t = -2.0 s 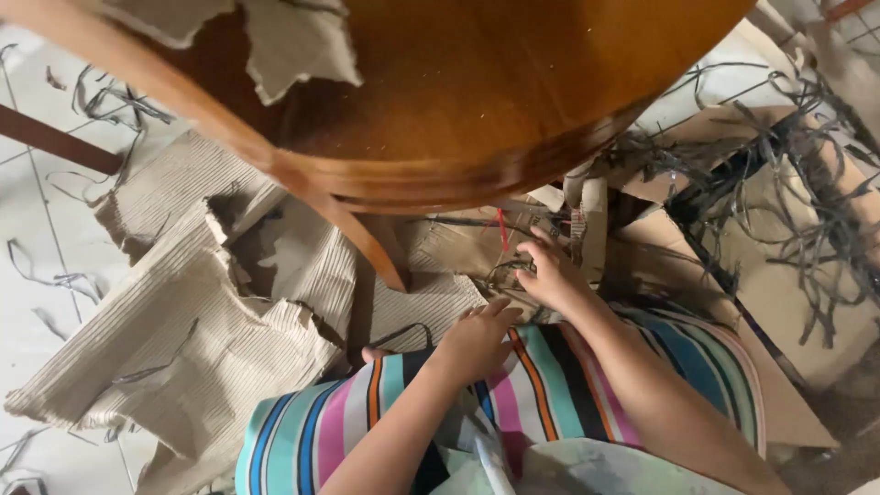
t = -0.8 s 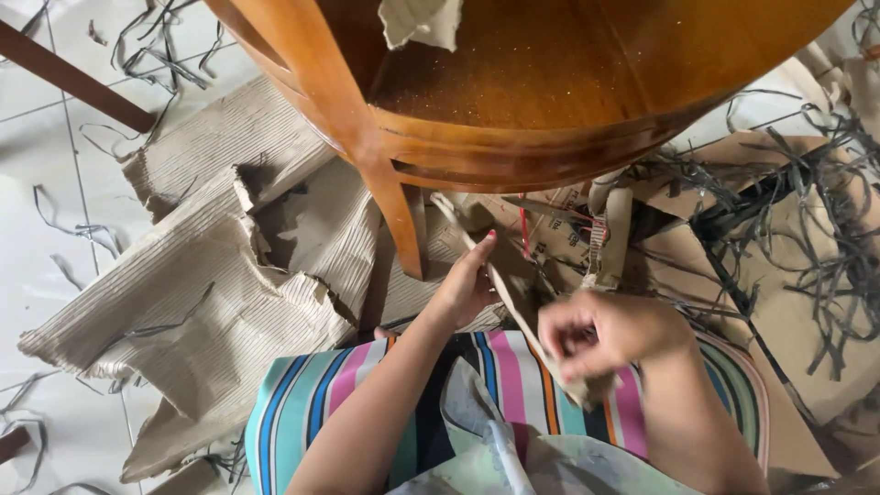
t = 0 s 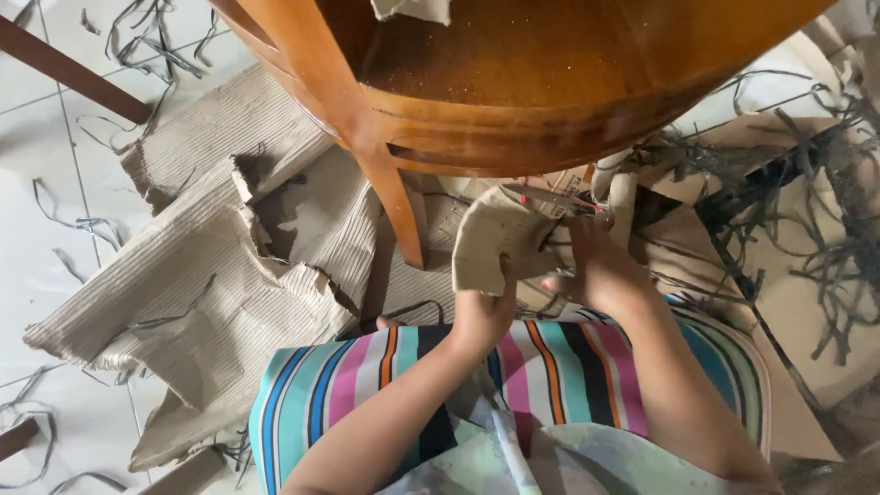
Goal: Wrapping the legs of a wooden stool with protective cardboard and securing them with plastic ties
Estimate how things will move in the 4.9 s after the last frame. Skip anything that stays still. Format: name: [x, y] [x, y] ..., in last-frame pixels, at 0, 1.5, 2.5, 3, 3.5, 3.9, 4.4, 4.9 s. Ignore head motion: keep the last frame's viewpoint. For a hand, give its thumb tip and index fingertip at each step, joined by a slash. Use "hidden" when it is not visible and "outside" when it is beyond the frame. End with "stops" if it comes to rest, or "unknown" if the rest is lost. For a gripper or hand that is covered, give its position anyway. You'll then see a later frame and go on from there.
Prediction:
small corrugated cardboard piece: [498, 241] [408, 203] [397, 213] stops
black plastic tie: hidden hidden [542, 255] [521, 239] [516, 235] [516, 240] [521, 246] [533, 293]
left hand: [505, 264]/[506, 241] [394, 214]/[342, 163] [511, 341]/[498, 314] [501, 339]/[494, 313] [513, 235]/[507, 218] [527, 241]/[521, 237] [510, 274]/[508, 262] [398, 297]/[401, 281]
right hand: [541, 285]/[563, 226] [426, 241]/[448, 208] [561, 243]/[555, 240] [525, 251]/[527, 247] [536, 279]/[535, 268] [557, 282]/[554, 279] [506, 262]/[511, 258] [520, 294]/[519, 286]

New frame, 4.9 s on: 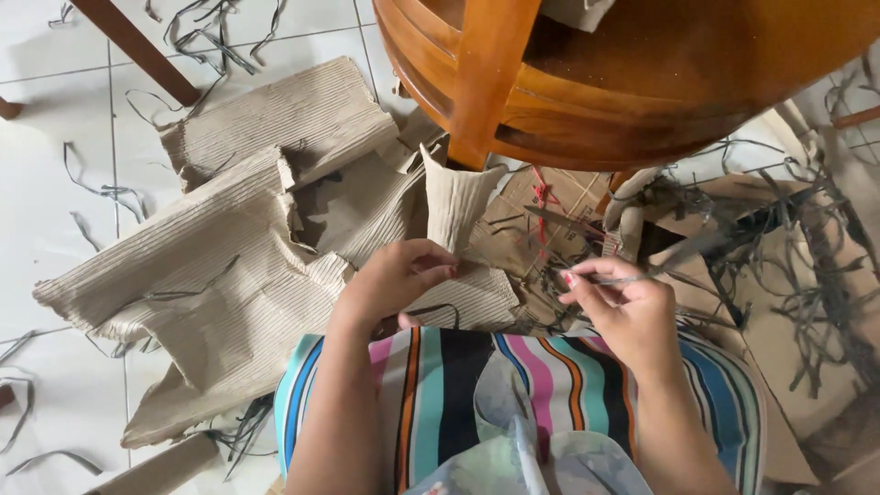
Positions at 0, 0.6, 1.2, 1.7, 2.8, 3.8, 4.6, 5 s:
small corrugated cardboard piece: [454, 201] [454, 201] [454, 201] [454, 201] [461, 183] [438, 155] [402, 148] [378, 138]
black plastic tie: [584, 278] [549, 188] [502, 203] [423, 153] [516, 206] [495, 195] [487, 186] [489, 210]
left hand: [456, 274]/[455, 263] [401, 210]/[411, 206] [414, 165]/[419, 153] [407, 159]/[398, 143] [455, 201]/[452, 191] [478, 185]/[480, 177] [483, 182]/[481, 178] [482, 197]/[481, 203]
right hand: [568, 281]/[567, 274] [575, 219]/[575, 204] [521, 208]/[510, 197] [507, 194]/[516, 201] [497, 191]/[514, 184] [488, 208]/[488, 198] [501, 195]/[500, 195] [494, 180]/[488, 181]

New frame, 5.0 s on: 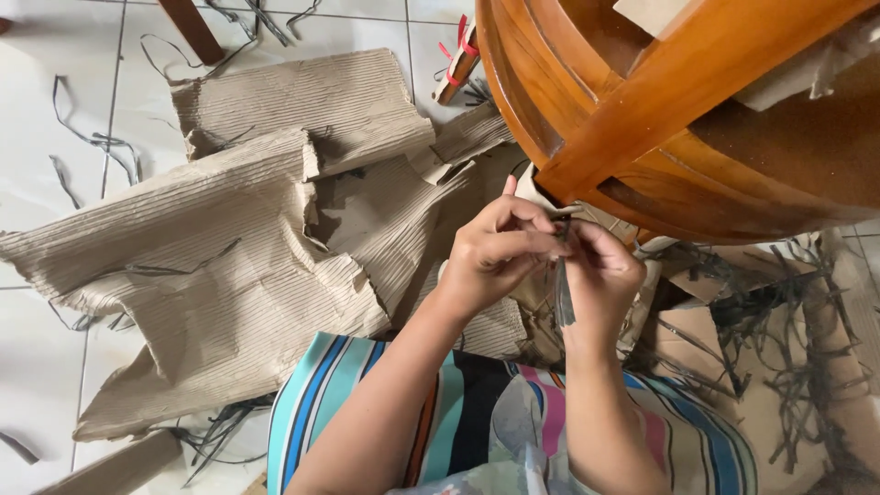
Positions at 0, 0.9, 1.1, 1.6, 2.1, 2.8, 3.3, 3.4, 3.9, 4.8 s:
black plastic tie: [562, 261] [552, 229] [545, 233] [538, 226] [548, 216] [518, 208] [564, 219] [563, 219] [565, 212] [556, 228]
left hand: [561, 248]/[560, 254] [545, 240]/[548, 237] [541, 240]/[541, 236] [498, 218]/[495, 226] [486, 201]/[486, 207] [527, 222]/[506, 203] [563, 227]/[555, 198] [562, 224]/[554, 208] [555, 221]/[553, 218] [533, 236]/[551, 209]
right hand: [561, 226]/[556, 225] [586, 223]/[582, 242] [604, 215]/[584, 244] [582, 265]/[553, 270] [640, 235]/[597, 261] [634, 232]/[598, 233] [626, 271]/[589, 268] [596, 282]/[575, 274] [557, 228]/[570, 224] [567, 241]/[563, 229]

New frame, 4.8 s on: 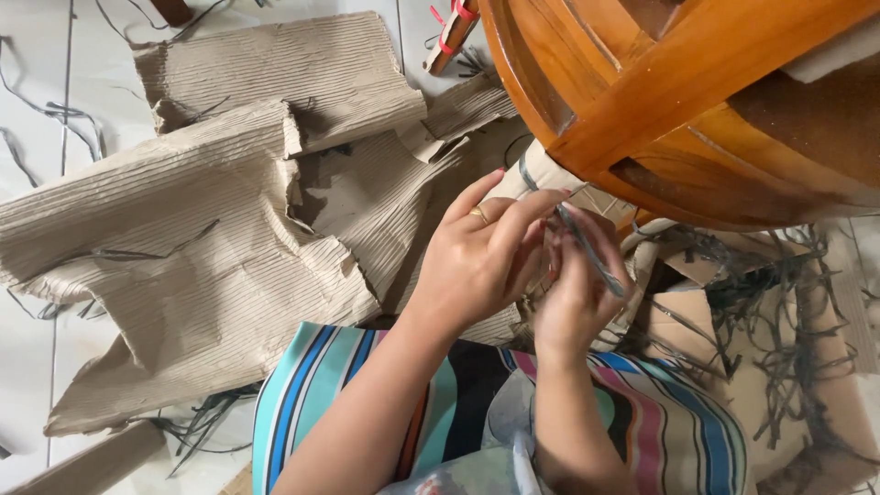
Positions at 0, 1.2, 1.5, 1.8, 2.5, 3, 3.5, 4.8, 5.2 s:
small corrugated cardboard piece: [536, 179] [536, 179] [536, 179] [536, 179] [536, 179] [536, 179] [536, 179] [531, 196] [544, 193]
black plastic tie: [561, 213] [545, 195] stops
black plastic tie: hidden hidden hidden hidden hidden [558, 314] [551, 305] [552, 255] [537, 229]
left hand: [538, 223]/[559, 194] [548, 217]/[502, 203] [532, 209]/[508, 221] [507, 185]/[487, 195] [527, 343]/[532, 315] [523, 378]/[527, 356] [522, 381]/[522, 356] [504, 250]/[483, 205] [522, 231]/[500, 178]
right hand: [572, 227]/[568, 214] [560, 206]/[555, 212] [558, 209]/[558, 207] [566, 208]/[567, 210] [610, 367]/[606, 343] [572, 341]/[565, 328] [548, 324]/[553, 321] [555, 275]/[553, 265] [542, 235]/[544, 220]

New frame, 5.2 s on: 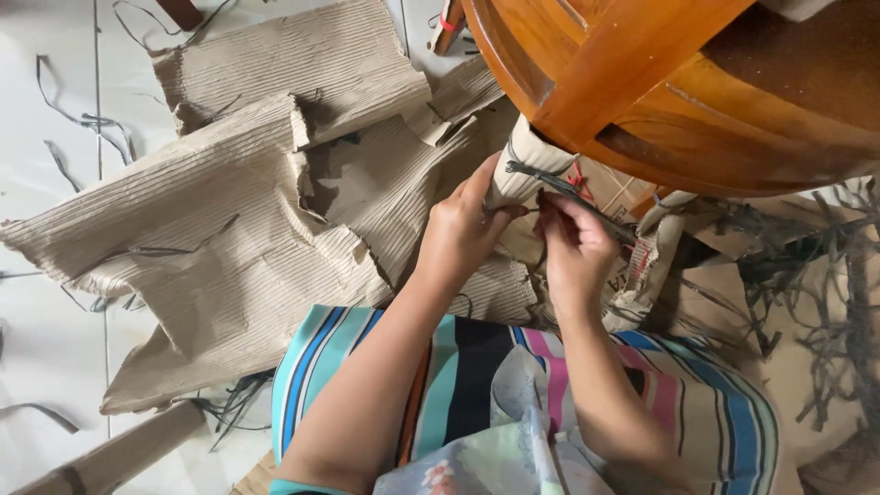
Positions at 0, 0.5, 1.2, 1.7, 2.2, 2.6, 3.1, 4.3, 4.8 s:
small corrugated cardboard piece: [523, 168] [508, 171] [487, 178] stops
black plastic tie: [542, 206] [487, 156] [481, 171] [477, 206] [508, 202] [532, 212] [518, 225] [509, 241] [504, 236]
left hand: [523, 210]/[498, 156] [514, 202]/[472, 146] [464, 151]/[477, 163] [472, 222]/[473, 225] [507, 226]/[514, 224] [511, 225]/[521, 215] [512, 226]/[521, 219] [498, 250]/[504, 241] [508, 247]/[512, 247]
right hand: [547, 212]/[548, 197] [508, 209]/[523, 182] [491, 192]/[507, 198] [505, 205]/[528, 180] [522, 201]/[539, 195] [510, 257]/[510, 253] [522, 228]/[522, 218] [513, 223]/[521, 214] [507, 211]/[518, 217]

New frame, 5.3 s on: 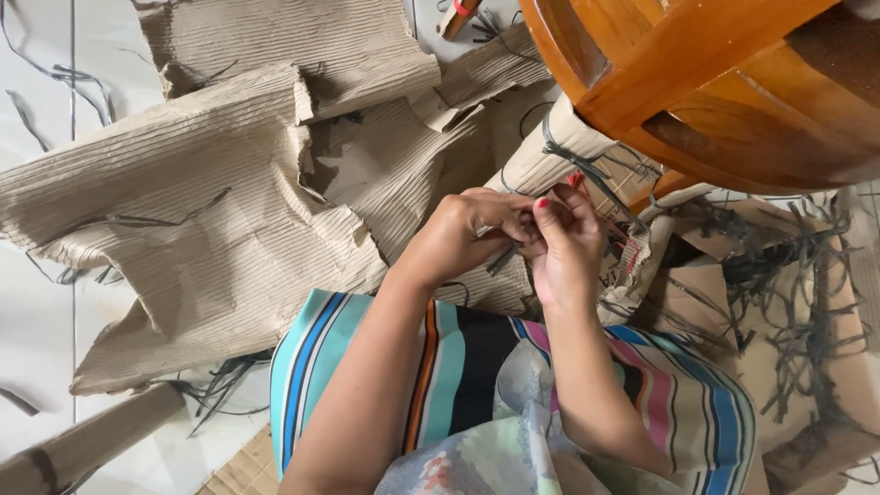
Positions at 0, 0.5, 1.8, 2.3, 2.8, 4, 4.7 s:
black plastic tie: [517, 227] [521, 220] [521, 201] [524, 204] [513, 196] [509, 188] [505, 193]
left hand: [523, 242]/[531, 239] [527, 239]/[533, 239] [510, 205]/[506, 199] [516, 208]/[507, 205] [508, 189]/[497, 195] [478, 156]/[471, 157] [502, 194]/[494, 207]
right hand: [543, 196]/[555, 190] [556, 195]/[553, 204] [558, 225]/[563, 224] [537, 228]/[537, 232] [527, 214]/[531, 213] [537, 211]/[532, 211] [534, 202]/[521, 198]

